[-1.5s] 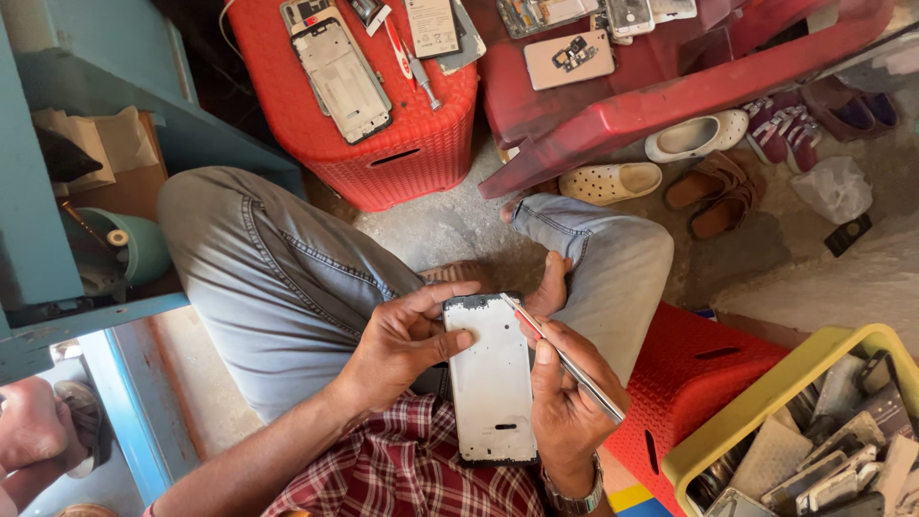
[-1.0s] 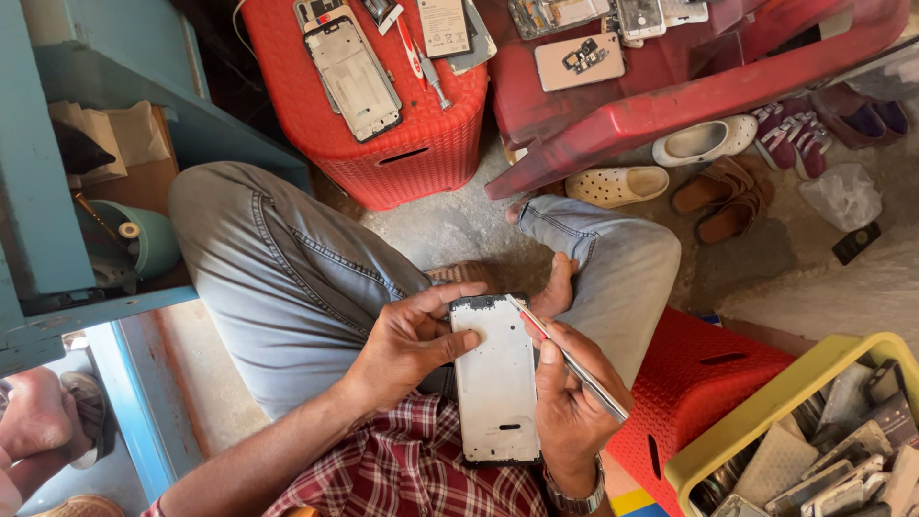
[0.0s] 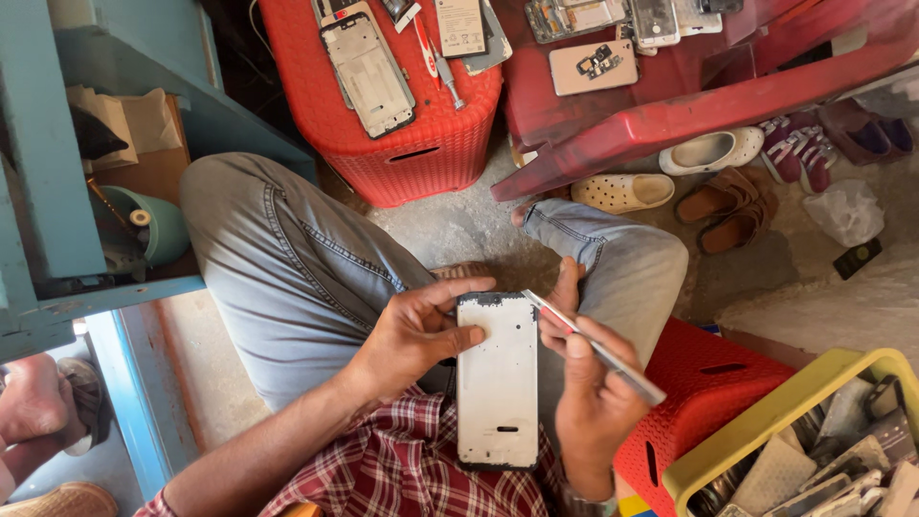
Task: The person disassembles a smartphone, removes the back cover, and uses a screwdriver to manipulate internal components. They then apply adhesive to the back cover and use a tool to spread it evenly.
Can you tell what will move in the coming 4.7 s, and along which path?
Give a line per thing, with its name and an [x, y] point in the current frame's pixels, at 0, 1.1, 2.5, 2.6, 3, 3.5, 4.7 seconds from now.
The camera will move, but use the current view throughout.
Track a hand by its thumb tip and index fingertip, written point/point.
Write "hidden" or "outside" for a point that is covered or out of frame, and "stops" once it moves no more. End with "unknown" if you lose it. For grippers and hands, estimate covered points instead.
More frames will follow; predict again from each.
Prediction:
white phone panel with black edges: [497, 381] [481, 398] [478, 403] stops
left hand: [479, 336]/[493, 285] [490, 328]/[504, 306] [488, 333]/[506, 315] [488, 333]/[507, 315] [488, 334]/[507, 315] [488, 335]/[506, 317] [484, 339]/[501, 322]

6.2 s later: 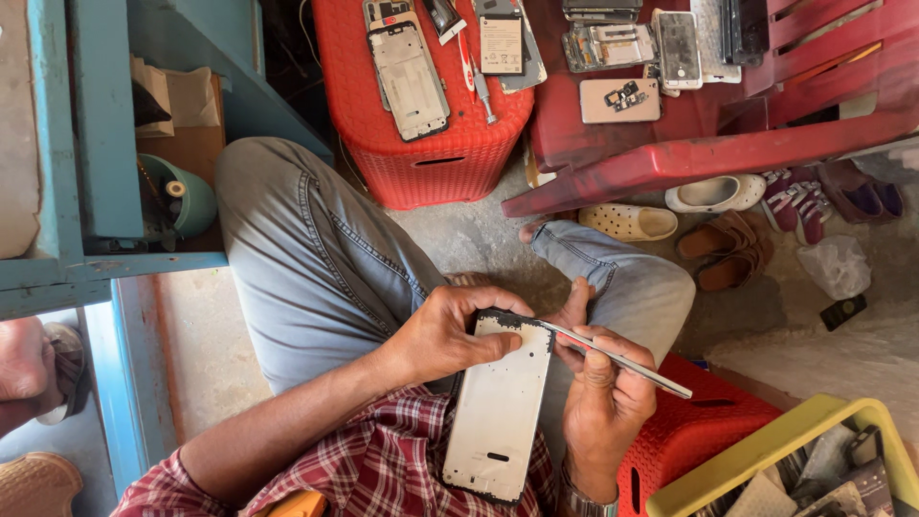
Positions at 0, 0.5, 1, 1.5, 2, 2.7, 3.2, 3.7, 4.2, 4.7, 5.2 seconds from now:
white phone panel with black edges: [497, 406] [498, 407] [497, 407] [497, 407] [498, 409] [494, 411] [506, 357] [605, 311] [625, 327] [612, 339] [612, 328]
slim metal craft knife: [613, 358] [614, 359] [615, 360] [616, 360] [617, 359] [618, 356] [636, 330] [699, 314] [715, 337] [710, 362] [691, 344]
left hand: [519, 344]/[528, 326] [518, 345]/[529, 327] [518, 346]/[529, 328] [517, 347]/[529, 328] [516, 348]/[529, 329] [514, 348]/[526, 331] [515, 300]/[525, 275] [628, 265]/[633, 259] [654, 287]/[653, 285] [643, 311]/[643, 297] [640, 301]/[641, 287]
right hand: [597, 352]/[601, 337] [596, 353]/[601, 339] [597, 354]/[601, 339] [596, 354]/[601, 339] [598, 353]/[601, 338] [604, 355]/[603, 338] [627, 329]/[621, 311] [687, 308]/[695, 289] [697, 322]/[704, 311] [692, 344]/[701, 341] [669, 323]/[682, 320]

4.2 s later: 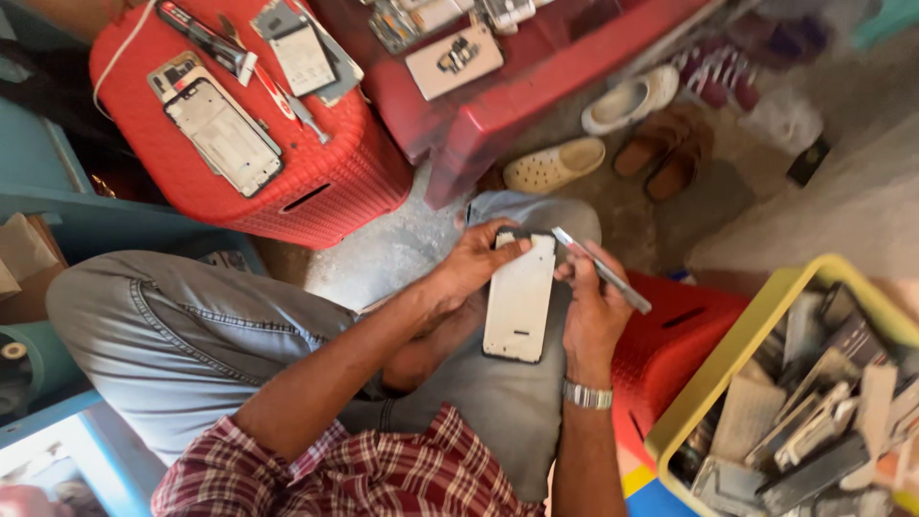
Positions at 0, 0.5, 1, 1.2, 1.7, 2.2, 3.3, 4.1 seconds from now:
white phone panel with black edges: [520, 294] [515, 309] [514, 299] [514, 298] [514, 298] [514, 295] [515, 302] [497, 360]
slim metal craft knife: [602, 270] [606, 296] [592, 283] [590, 283] [589, 279] [588, 279] [596, 296] [600, 355]
left hand: [529, 245]/[531, 242] [531, 271]/[529, 257] [527, 261]/[524, 248] [530, 261]/[527, 248] [527, 261]/[525, 248] [527, 258]/[525, 248] [529, 272]/[527, 259] [513, 327]/[513, 308]
right hand: [579, 263]/[584, 248] [582, 286]/[591, 279] [562, 271]/[574, 263] [562, 269]/[573, 261] [558, 268]/[569, 260] [554, 266]/[567, 259] [561, 280]/[574, 272] [554, 333]/[569, 325]

